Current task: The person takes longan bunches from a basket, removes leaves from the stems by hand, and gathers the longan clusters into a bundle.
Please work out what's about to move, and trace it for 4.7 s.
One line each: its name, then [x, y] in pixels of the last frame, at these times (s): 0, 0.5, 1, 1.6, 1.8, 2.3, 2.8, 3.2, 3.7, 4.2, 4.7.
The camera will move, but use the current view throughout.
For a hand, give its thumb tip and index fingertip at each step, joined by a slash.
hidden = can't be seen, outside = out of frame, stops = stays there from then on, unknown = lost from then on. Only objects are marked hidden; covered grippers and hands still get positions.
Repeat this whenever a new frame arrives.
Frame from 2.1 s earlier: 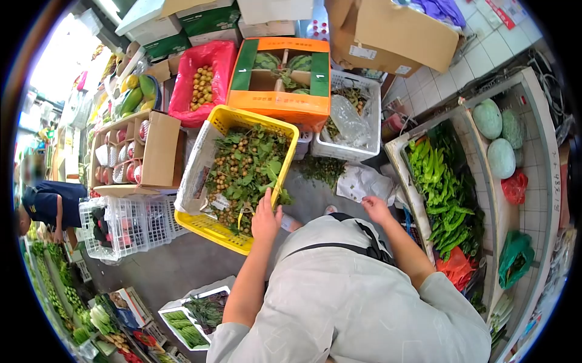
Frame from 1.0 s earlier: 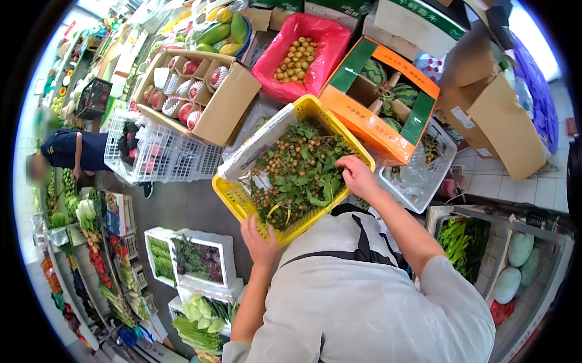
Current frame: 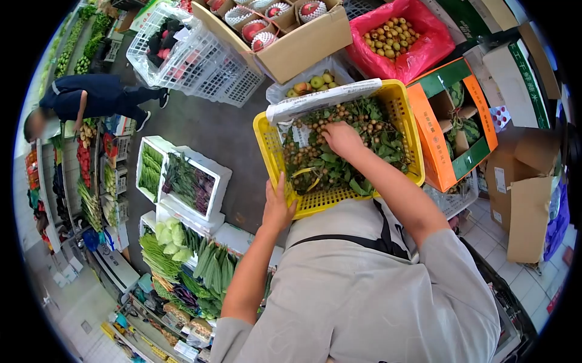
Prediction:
longan bunch: hidden [331, 140] [330, 140] [328, 147] [342, 149] [339, 152] [333, 164] [333, 160] [330, 158] [343, 159] [320, 152]
right hand: [325, 134]/[328, 129] [341, 137]/[343, 134] [343, 142]/[345, 139] [344, 157]/[343, 153] [357, 158]/[351, 154] [372, 150]/[358, 147] [353, 164]/[338, 149] [349, 168]/[341, 162] [351, 152]/[345, 152] [374, 139]/[364, 141] [321, 167]/[320, 166]

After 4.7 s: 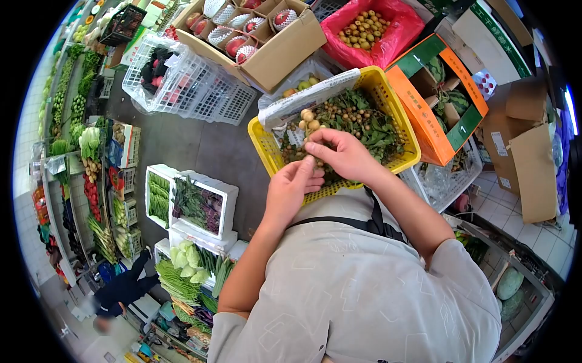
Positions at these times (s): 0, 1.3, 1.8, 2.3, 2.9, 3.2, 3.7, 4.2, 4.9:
longan bunch: [308, 136] [289, 142] [298, 146] [308, 145] [284, 140] [285, 140] [285, 144] [302, 141] [291, 146]
left hand: [311, 162]/[317, 165] [295, 166]/[294, 161] [313, 175]/[312, 170] [304, 168]/[312, 166] [298, 164]/[303, 158] [299, 165]/[300, 160] [299, 164]/[302, 159] [306, 170]/[306, 164] [298, 168]/[300, 163]
right hand: [310, 148]/[310, 149] [320, 181]/[321, 174] [318, 165]/[313, 159] [318, 158]/[315, 151] [311, 173]/[314, 181] [309, 169]/[318, 168] [313, 176]/[320, 173] [311, 169]/[316, 168] [304, 175]/[304, 176]

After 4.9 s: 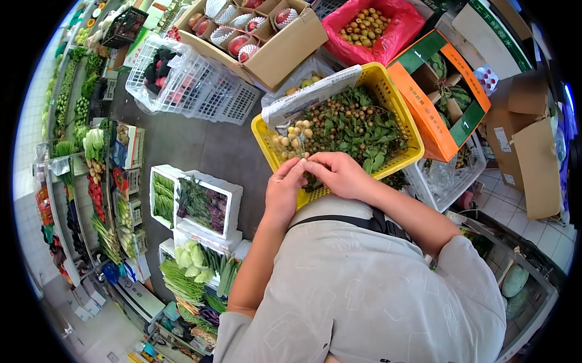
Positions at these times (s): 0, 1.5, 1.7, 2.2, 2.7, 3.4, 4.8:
longan bunch: [294, 142] [265, 189] [266, 201] [268, 199] [266, 201] [260, 169] [298, 152]
longan sprig: hidden hidden hidden hidden [316, 125] [316, 128] [314, 139]
left hand: [301, 163]/[303, 158] [277, 201]/[283, 203] [277, 213]/[284, 215] [280, 210]/[289, 213] [279, 212]/[287, 215] [273, 179]/[286, 174] [306, 164]/[316, 161]
right hand: [307, 169]/[307, 171] [314, 126]/[315, 118] [310, 122]/[311, 115] [315, 117]/[314, 116] [319, 118]/[321, 117] [323, 115]/[327, 121] [312, 149]/[312, 143]

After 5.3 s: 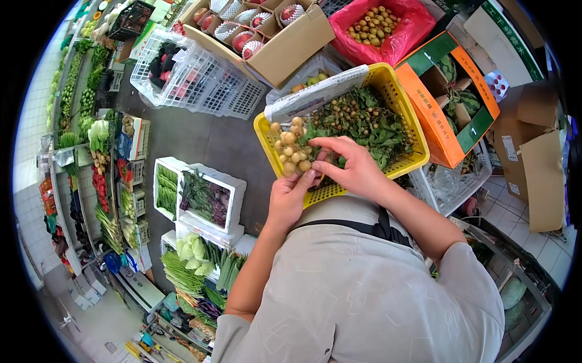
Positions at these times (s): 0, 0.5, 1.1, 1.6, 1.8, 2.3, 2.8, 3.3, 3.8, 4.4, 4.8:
longan bunch: [292, 148] [294, 153] [289, 150] [299, 153] [299, 154] [293, 148] [299, 150] [275, 149] [281, 149] stops
left hand: [310, 172]/[315, 164] [304, 169]/[314, 166] [302, 171]/[308, 167] [305, 174]/[314, 173] [304, 173]/[313, 171] [296, 166]/[307, 163] [299, 165]/[308, 161] [272, 156]/[283, 155] [282, 159]/[289, 154] [297, 160]/[306, 154] [301, 164]/[309, 160]
right hand: [318, 168]/[314, 144] [322, 154]/[319, 145] [319, 153]/[319, 144] [337, 124]/[336, 118] [347, 115]/[346, 108] [320, 166]/[316, 153] [320, 188]/[314, 183] [310, 212]/[307, 211] [314, 169]/[314, 172] [312, 175]/[317, 170] [313, 164]/[319, 153]

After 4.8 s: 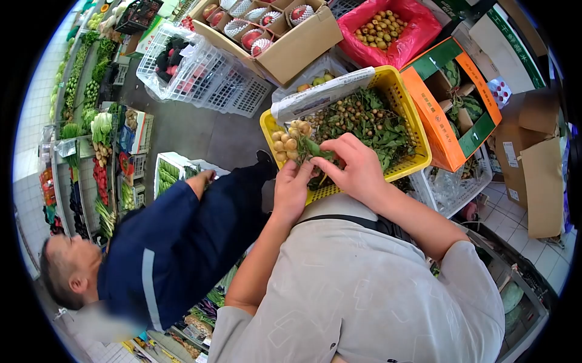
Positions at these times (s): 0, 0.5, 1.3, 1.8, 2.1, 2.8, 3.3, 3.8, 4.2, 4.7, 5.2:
longan bunch: [293, 142] [280, 146] [291, 145] [284, 145] [286, 148] [300, 145] [307, 148] stops
left hand: [308, 160]/[315, 157] [287, 154]/[293, 153] [297, 156]/[308, 158] [284, 154]/[293, 160] [286, 156]/[294, 163] [310, 159]/[315, 167] [304, 159]/[310, 175] [301, 159]/[305, 179] [306, 161]/[312, 178] stops
right hand: [321, 160]/[327, 149] [319, 199]/[313, 193] [318, 170]/[318, 170] [319, 189]/[328, 187] [334, 168]/[333, 148] [324, 165]/[322, 155] [322, 165]/[324, 151] [318, 166]/[319, 157] [320, 156]/[321, 143] [327, 155]/[327, 147] [329, 166]/[334, 161]

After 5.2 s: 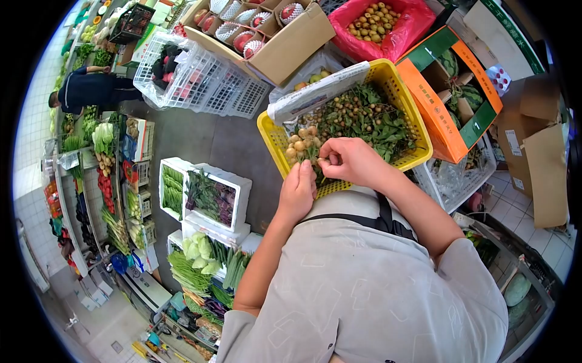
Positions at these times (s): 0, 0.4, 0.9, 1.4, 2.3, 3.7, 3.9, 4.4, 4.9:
longan bunch: [304, 147] [303, 145] [303, 145] [315, 145] [316, 154] [275, 176] [273, 182] [271, 183] [271, 188]
left hand: [306, 162]/[312, 174] [304, 161]/[308, 176] [294, 158]/[301, 169] [306, 160]/[314, 171] [331, 182]/[335, 190] [285, 188]/[293, 198] [283, 193]/[290, 202] [281, 192]/[288, 201] [282, 197]/[291, 207]
right hand: [325, 166]/[330, 160] [351, 157]/[355, 154] [417, 200]/[421, 197] [331, 162]/[330, 152] [324, 116]/[303, 134] [334, 136]/[327, 121] [333, 136]/[326, 124] [338, 140]/[336, 139] [325, 130]/[326, 126]

